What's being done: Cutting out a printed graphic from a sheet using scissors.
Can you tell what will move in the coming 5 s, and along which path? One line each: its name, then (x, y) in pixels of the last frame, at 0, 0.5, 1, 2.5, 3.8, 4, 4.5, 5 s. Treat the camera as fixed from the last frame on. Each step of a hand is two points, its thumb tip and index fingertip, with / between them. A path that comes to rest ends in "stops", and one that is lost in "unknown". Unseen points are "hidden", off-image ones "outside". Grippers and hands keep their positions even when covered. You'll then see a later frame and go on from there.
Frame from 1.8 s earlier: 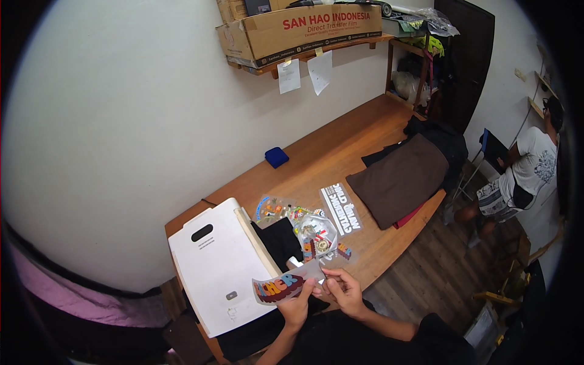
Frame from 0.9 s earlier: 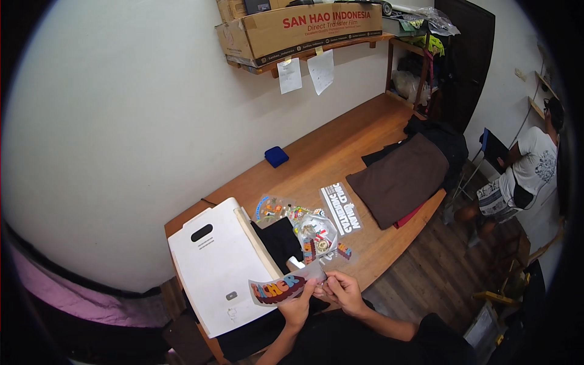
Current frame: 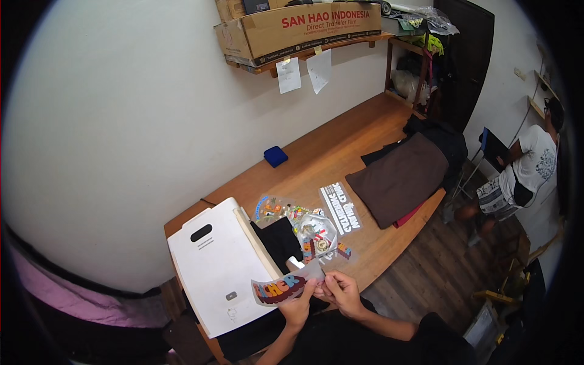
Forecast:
transfer film with colorful lettering: (287, 286) (288, 286) (288, 285) (290, 284) (294, 286) (298, 285) (299, 284) (289, 282)
small dark scissors: (325, 275) (326, 274) (330, 264) (326, 267) (328, 266) (329, 265) (327, 257) (333, 249)
right hand: (325, 278)/(317, 282) (325, 276)/(318, 280) (335, 268)/(327, 258) (325, 273)/(322, 263) (330, 268)/(325, 262) (331, 266)/(326, 260) (330, 258)/(324, 250) (333, 245)/(335, 231)

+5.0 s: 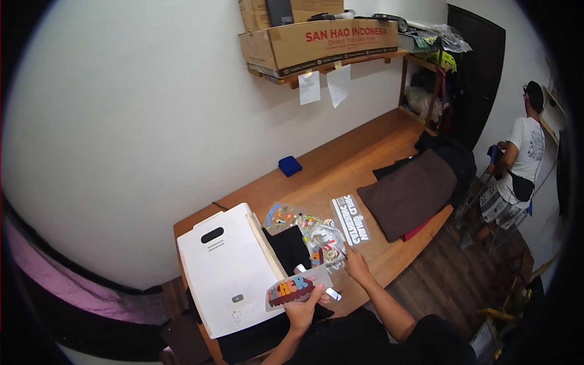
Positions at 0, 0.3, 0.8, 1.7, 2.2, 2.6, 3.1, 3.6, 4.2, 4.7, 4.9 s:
transfer film with colorful lettering: (297, 287) (299, 285) (301, 284) stops
small dark scissors: (340, 258) (342, 256) (334, 266) (344, 269) (328, 277) (332, 286) stops
right hand: (340, 254)/(342, 241) (337, 258)/(339, 248) (334, 269)/(327, 260) (331, 275)/(330, 271) (328, 279)/(321, 272) (326, 292)/(323, 278) unknown

